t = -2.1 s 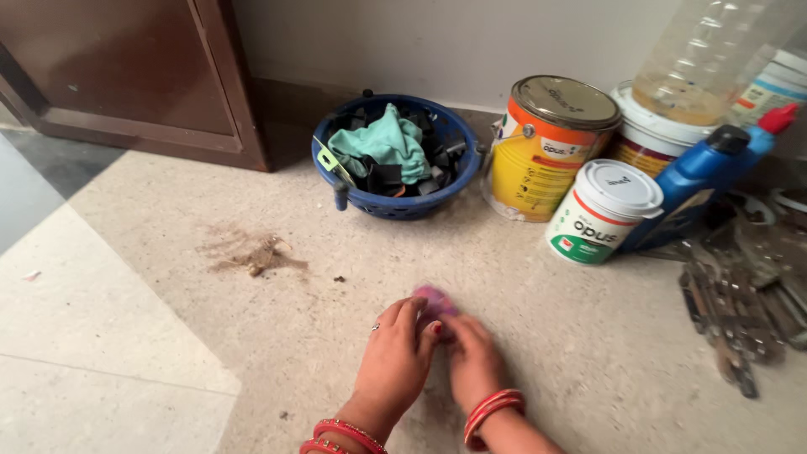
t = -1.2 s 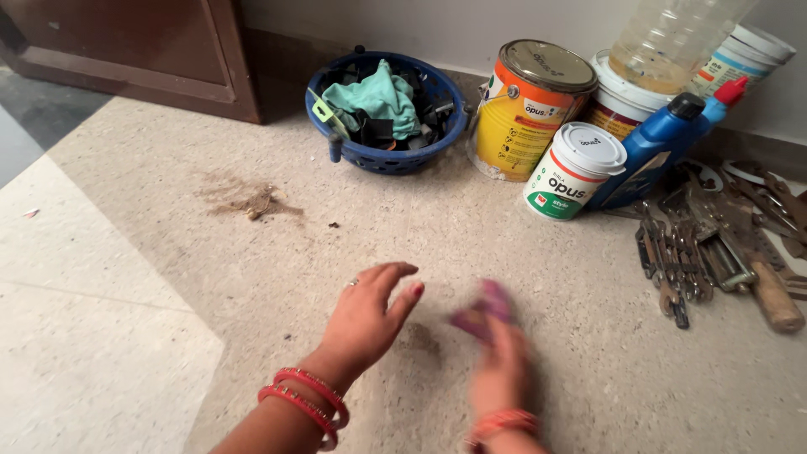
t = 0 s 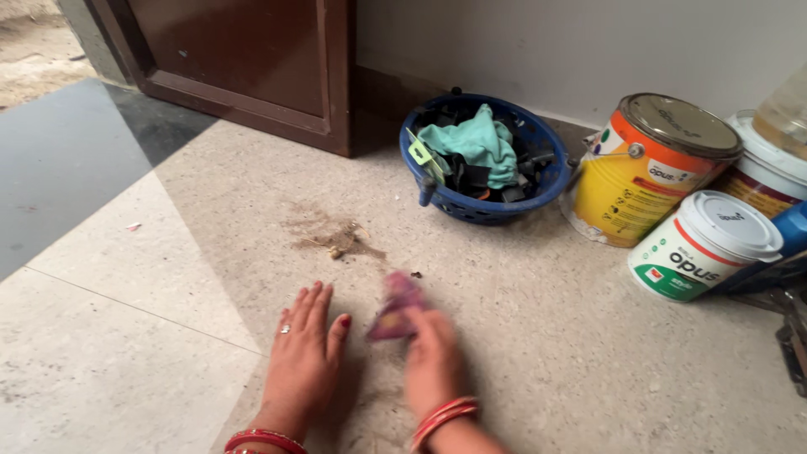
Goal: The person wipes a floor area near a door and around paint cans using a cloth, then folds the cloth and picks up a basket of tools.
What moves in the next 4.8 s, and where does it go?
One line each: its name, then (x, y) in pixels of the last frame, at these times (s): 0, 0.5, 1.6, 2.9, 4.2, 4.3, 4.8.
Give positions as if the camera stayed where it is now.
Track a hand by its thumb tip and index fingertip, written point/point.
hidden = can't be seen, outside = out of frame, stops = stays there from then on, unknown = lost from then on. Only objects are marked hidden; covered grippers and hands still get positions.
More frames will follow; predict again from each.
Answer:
purple patterned cloth: (400, 311) (415, 248) (407, 260) (327, 401) outside outside outside
left hand: (344, 320)/(325, 286) (293, 286)/(268, 257) (273, 269)/(251, 239) (294, 440)/(285, 380) outside/(100, 423) outside/(81, 421) outside
right hand: (420, 343)/(413, 316) (418, 272)/(421, 251) (421, 281)/(414, 261) (371, 429)/(345, 412) outside outside outside

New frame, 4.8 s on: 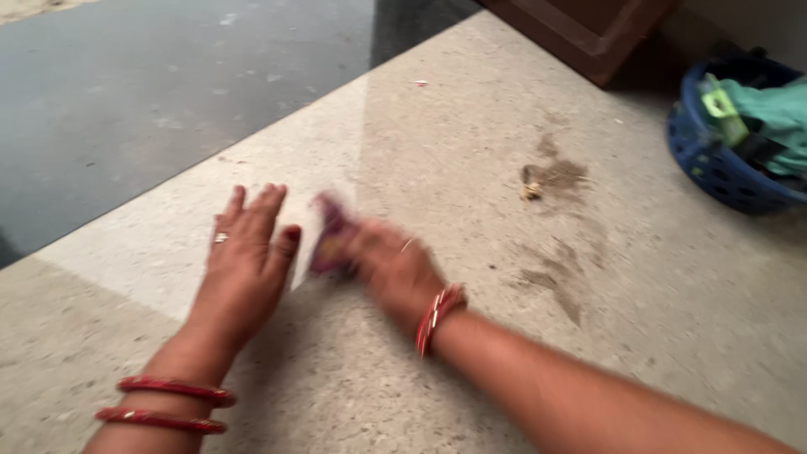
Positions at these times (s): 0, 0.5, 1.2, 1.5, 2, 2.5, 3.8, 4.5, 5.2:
purple patterned cloth: (332, 240) (29, 296) (407, 169) (569, 276) (515, 199) (476, 139) (384, 152) (112, 278) (115, 102)
clump of straw-like debris: (531, 187) (531, 187) (531, 187) (531, 187) (493, 174) (474, 125) (464, 128) stops
left hand: (296, 230)/(280, 189) (137, 234)/(122, 204) (402, 238)/(388, 188) (461, 279)/(460, 217) (452, 203)/(454, 158) (433, 178)/(417, 140) (319, 185)/(317, 143) (163, 141)/(158, 108) (46, 126)/(33, 102)
right hand: (349, 263)/(340, 258) (156, 326)/(140, 297) (417, 199)/(410, 173) (544, 299)/(577, 273) (486, 208)/(521, 202) (457, 157)/(478, 143) (385, 167)/(399, 137) (131, 288)/(121, 281) (124, 111)/(105, 110)

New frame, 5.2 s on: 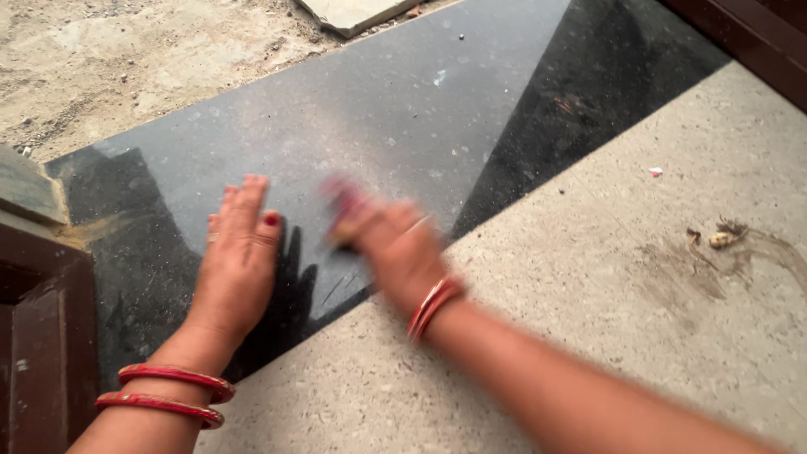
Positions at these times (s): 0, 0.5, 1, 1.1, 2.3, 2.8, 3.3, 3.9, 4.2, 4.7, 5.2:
purple patterned cloth: (345, 212) (58, 304) (254, 109) (291, 91) (510, 178) (584, 211) (612, 276) (651, 364) (751, 319) outside outside
clump of straw-like debris: (723, 236) (723, 236) (723, 236) (723, 236) (723, 236) (723, 236) (723, 236) (723, 236) (757, 266) outside outside
left hand: (273, 217)/(262, 178) (184, 202)/(180, 176) (220, 164)/(201, 137) (251, 155)/(230, 127) (470, 198)/(469, 160) (577, 235)/(582, 180) (641, 287)/(660, 233) (687, 324)/(715, 263) (722, 357)/(751, 292) (787, 431)/outside outside
right hand: (352, 226)/(333, 218) (123, 354)/(104, 309) (254, 133)/(258, 108) (290, 114)/(297, 88) (532, 206)/(503, 191) (583, 248)/(574, 215) (617, 354)/(605, 314) (687, 391)/(663, 344) (764, 375)/(769, 330) outside outside

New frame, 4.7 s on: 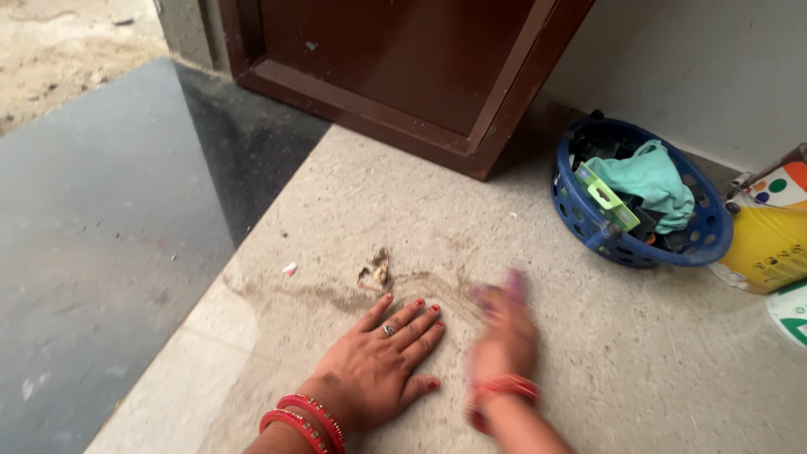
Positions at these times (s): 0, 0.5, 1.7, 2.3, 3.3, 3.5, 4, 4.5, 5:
purple patterned cloth: (502, 303) (541, 278) (443, 258) (503, 235) (445, 270) (475, 328) (398, 285) (403, 289) (298, 335)
clump of straw-like debris: (377, 272) (377, 272) (377, 272) (377, 272) (377, 272) (377, 272) (391, 264) (367, 245) (346, 229)
left hand: (437, 382)/(437, 324) (432, 315)/(429, 266) (459, 296)/(454, 269) (475, 277)/(472, 255) (442, 320)/(445, 267) (453, 354)/(475, 301) (341, 289)/(397, 267) (338, 312)/(364, 272) (279, 273)/(298, 236)
right hand: (496, 317)/(490, 286) (533, 301)/(537, 275) (443, 287)/(435, 263) (491, 257)/(502, 231) (452, 292)/(460, 275) (468, 318)/(495, 317) (407, 282)/(433, 268) (386, 281)/(415, 274) (328, 350)/(303, 338)

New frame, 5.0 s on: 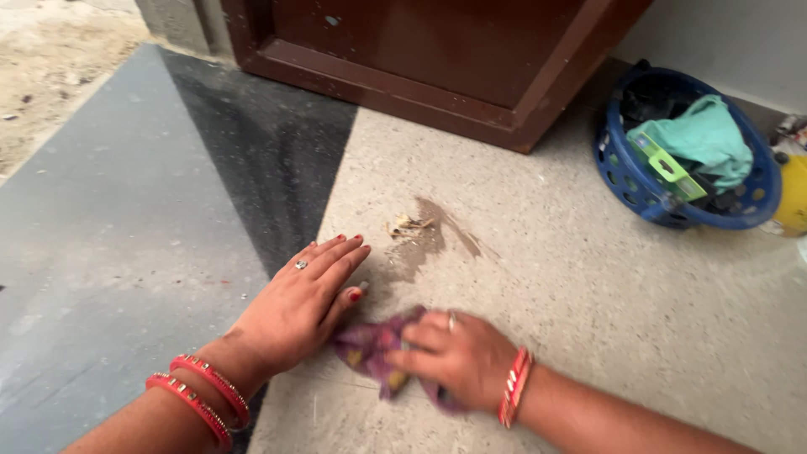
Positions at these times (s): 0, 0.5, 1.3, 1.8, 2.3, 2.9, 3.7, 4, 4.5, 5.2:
purple patterned cloth: (385, 351) (279, 362) (163, 257) (194, 325) (248, 168) (451, 192) (376, 119) (439, 135) (336, 112) (401, 166)
left hand: (355, 293)/(363, 249) (246, 279)/(257, 236) (135, 268)/(138, 221) (100, 255)/(108, 210) (235, 219)/(220, 173) (339, 165)/(327, 123) (364, 141)/(370, 98) (327, 149)/(331, 116) (307, 129)/(295, 105) (374, 204)/(379, 143)
right hand: (417, 361)/(391, 354) (323, 364)/(293, 371) (172, 290)/(150, 255) (46, 397)/(41, 344) (273, 194)/(270, 166) (453, 193)/(440, 200) (384, 138)/(376, 115) (438, 145)/(453, 132) (358, 133)/(345, 116) (392, 171)/(400, 169)

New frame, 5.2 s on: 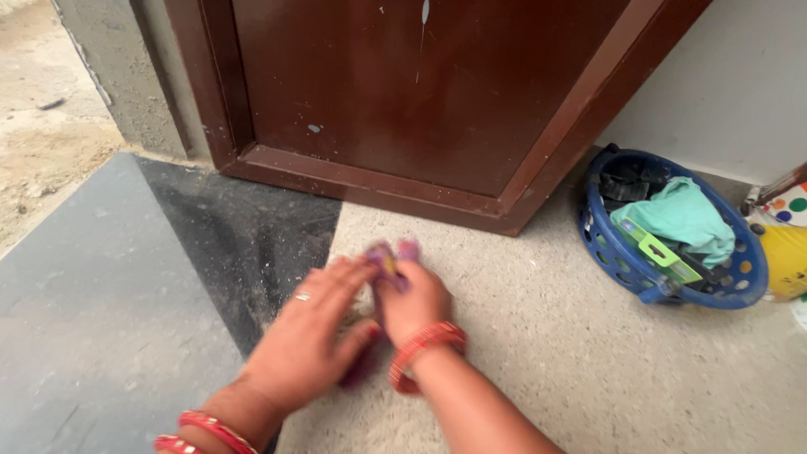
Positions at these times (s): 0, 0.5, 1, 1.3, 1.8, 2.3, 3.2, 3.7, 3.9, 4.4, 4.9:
purple patterned cloth: (388, 271) (421, 340) (353, 327) (325, 352) (320, 255) (355, 253) (264, 217) (286, 247) (300, 245) (308, 249) (306, 250)
left hand: (367, 329)/(369, 266) (405, 390)/(415, 370) (316, 364)/(365, 338) (303, 401)/(314, 371) (308, 287)/(320, 234) (312, 371)/(331, 314) (227, 277)/(221, 225) (233, 290)/(238, 240) (236, 292)/(245, 242) (249, 296)/(248, 246) (257, 307)/(262, 250)
right hand: (380, 279)/(388, 273) (450, 335)/(448, 309) (385, 348)/(388, 309) (353, 354)/(353, 310) (314, 291)/(336, 256) (330, 278)/(358, 239) (267, 232)/(281, 201) (294, 279)/(298, 242) (298, 296)/(310, 243) (289, 296)/(311, 245) (290, 296)/(308, 246)

